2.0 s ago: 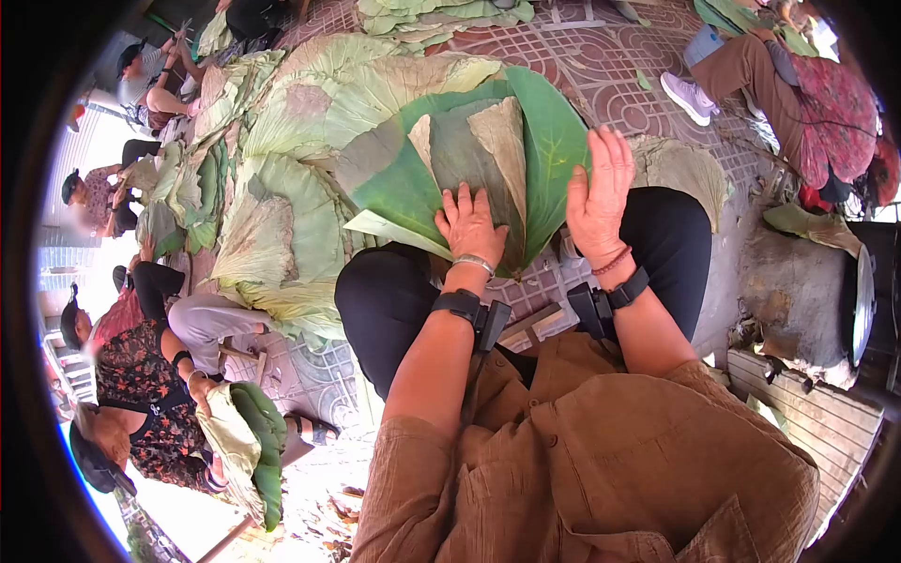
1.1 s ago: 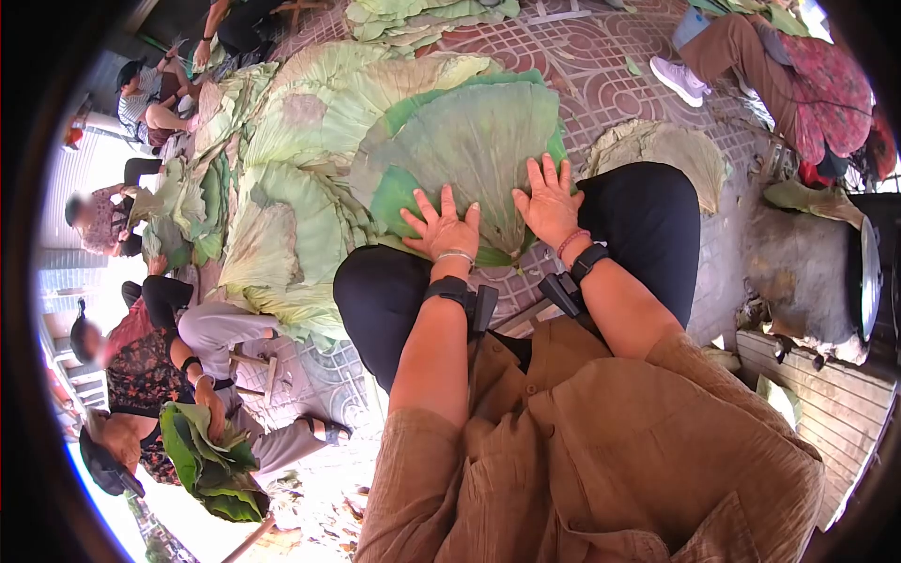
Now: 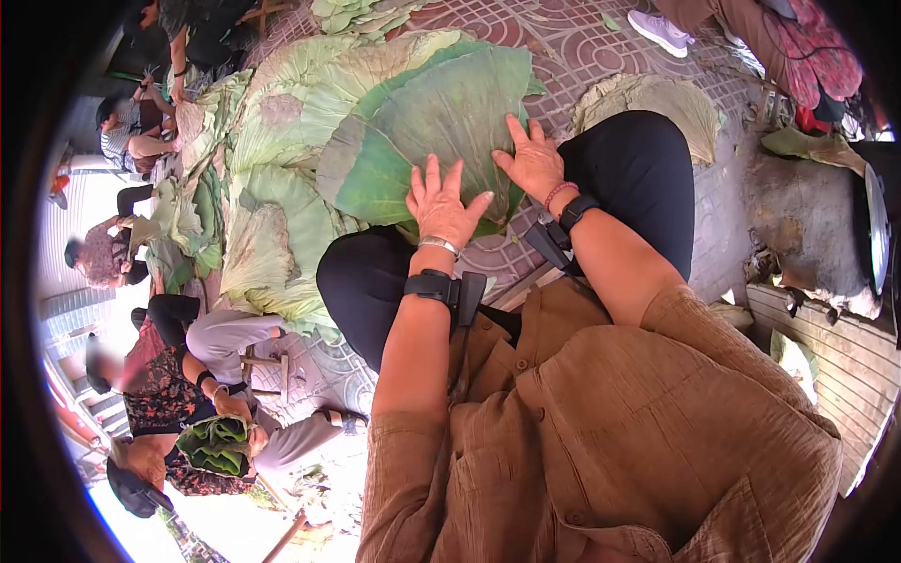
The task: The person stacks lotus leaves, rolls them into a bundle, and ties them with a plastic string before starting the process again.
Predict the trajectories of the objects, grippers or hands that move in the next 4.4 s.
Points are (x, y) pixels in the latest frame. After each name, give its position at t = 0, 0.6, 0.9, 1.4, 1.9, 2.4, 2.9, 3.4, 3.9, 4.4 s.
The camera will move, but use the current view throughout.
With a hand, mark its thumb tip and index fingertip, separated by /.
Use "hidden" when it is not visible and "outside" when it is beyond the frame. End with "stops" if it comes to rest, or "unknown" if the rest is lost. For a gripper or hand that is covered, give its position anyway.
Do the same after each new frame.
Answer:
stack of flattened lotus leaves: (436, 127) (441, 127) (445, 125) (443, 131) (441, 128) (440, 131) (441, 132) (441, 131) (437, 130) (392, 61)
left hand: (479, 202)/(450, 163) (476, 227)/(479, 184) (469, 220)/(481, 187) (477, 227)/(487, 202) (471, 208)/(481, 190) (472, 228)/(482, 198) (469, 226)/(482, 208) (468, 231)/(477, 194) (459, 213)/(465, 184) (326, 138)/(312, 133)
right hand: (498, 156)/(514, 118) (503, 168)/(500, 143) (503, 163)/(500, 148) (505, 165)/(502, 157) (506, 165)/(500, 156) (508, 170)/(499, 160) (509, 172)/(497, 164) (508, 171)/(499, 163) (496, 156)/(498, 150) (550, 97)/(562, 85)

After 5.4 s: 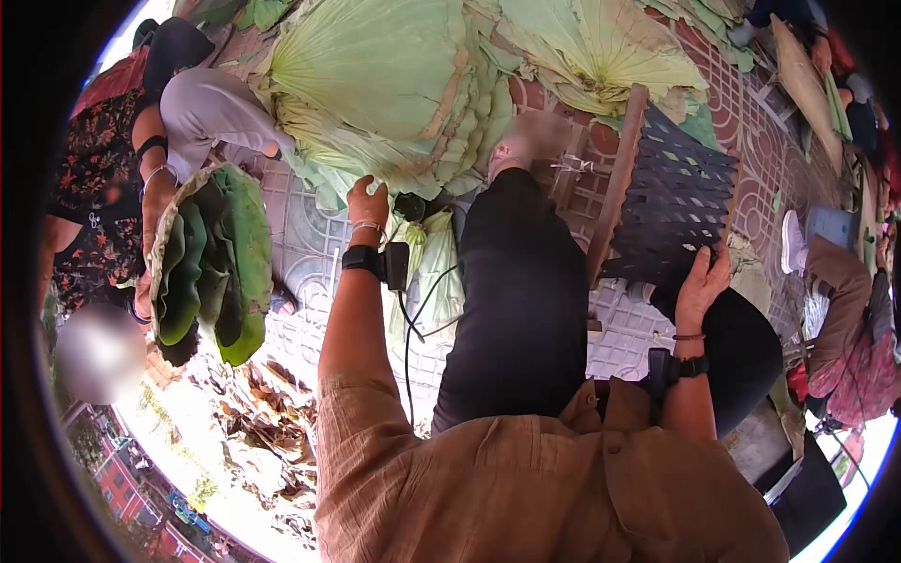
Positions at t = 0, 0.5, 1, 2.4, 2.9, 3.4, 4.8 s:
rolled bundle of lotus leaves: (404, 242) (380, 268) (373, 279) (734, 196) (741, 207) (737, 204) (745, 194)
white plastic string: hidden hidden hidden (745, 234) (738, 254) (730, 269) (723, 251)
left hand: (383, 185)/(367, 177) (412, 280)/(386, 261) (383, 279)/(363, 270) (734, 193)/(730, 201) (741, 220)/(731, 215) (739, 222)/(727, 210) (742, 228)/(727, 207)
right hand: (705, 251)/(721, 243) (700, 250)/(718, 242) (701, 250)/(721, 243) (754, 301)/(762, 271) (729, 291)/(732, 284) (729, 304)/(728, 302) (709, 301)/(706, 297)

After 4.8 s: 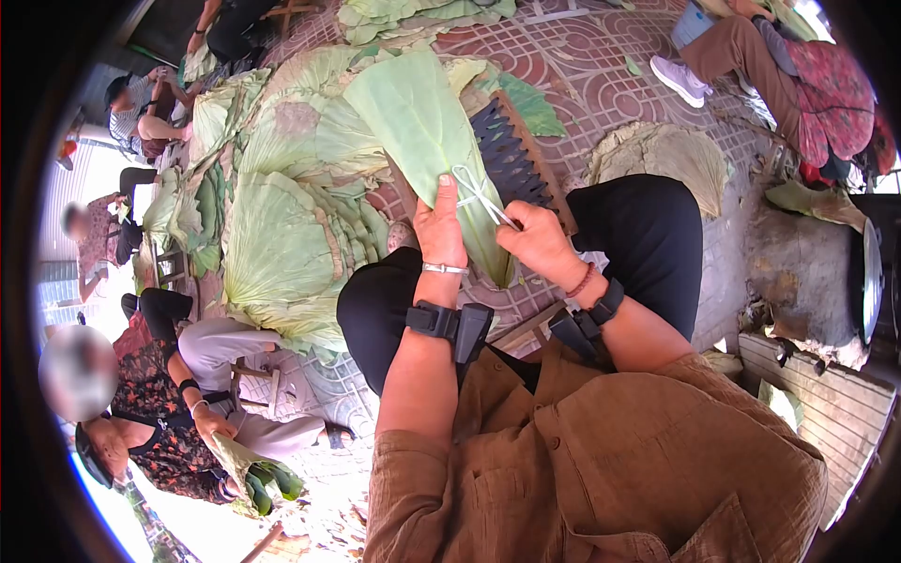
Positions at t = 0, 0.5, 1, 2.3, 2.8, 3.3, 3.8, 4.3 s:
rolled bundle of lotus leaves: (429, 155) (383, 167) (381, 176) (512, 161) (502, 173) (498, 182) (505, 178) (454, 212)
white plastic string: (476, 193) (443, 209) (429, 222) (417, 206) (312, 316) hidden hidden hidden
left hand: (445, 175)/(445, 169) (384, 181)/(390, 173) (381, 180)/(396, 172) (386, 194)/(385, 198) (276, 322)/(277, 319) (326, 473)/(332, 473) (282, 373)/(280, 361) (469, 255)/(465, 221)
right hand: (504, 231)/(509, 229) (496, 288)/(500, 288) (499, 297)/(499, 297) (526, 198)/(522, 175) (520, 199)/(518, 182) (511, 207)/(510, 185) (519, 225)/(518, 199) (584, 246)/(603, 175)

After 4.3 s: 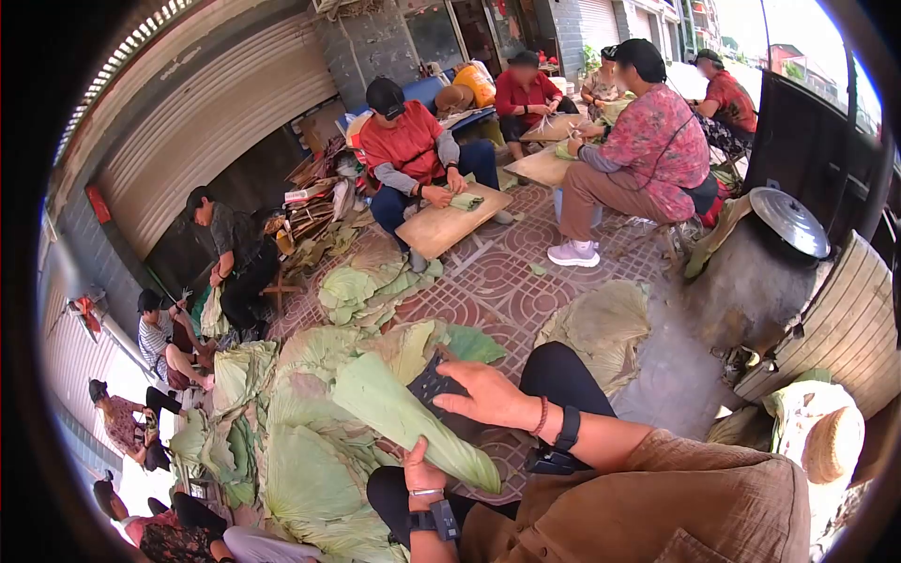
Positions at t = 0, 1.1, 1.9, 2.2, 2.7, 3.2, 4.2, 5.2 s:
rolled bundle of lotus leaves: (408, 419) (416, 433) (417, 431) (419, 427) (437, 404) (428, 412) (450, 410) (444, 408)
left hand: (422, 440)/(419, 425) (424, 442)/(425, 431) (427, 441)/(423, 430) (431, 439)/(425, 427) (453, 423)/(441, 426) (436, 432)/(429, 425) (462, 443)/(448, 440) (428, 451)/(432, 450)

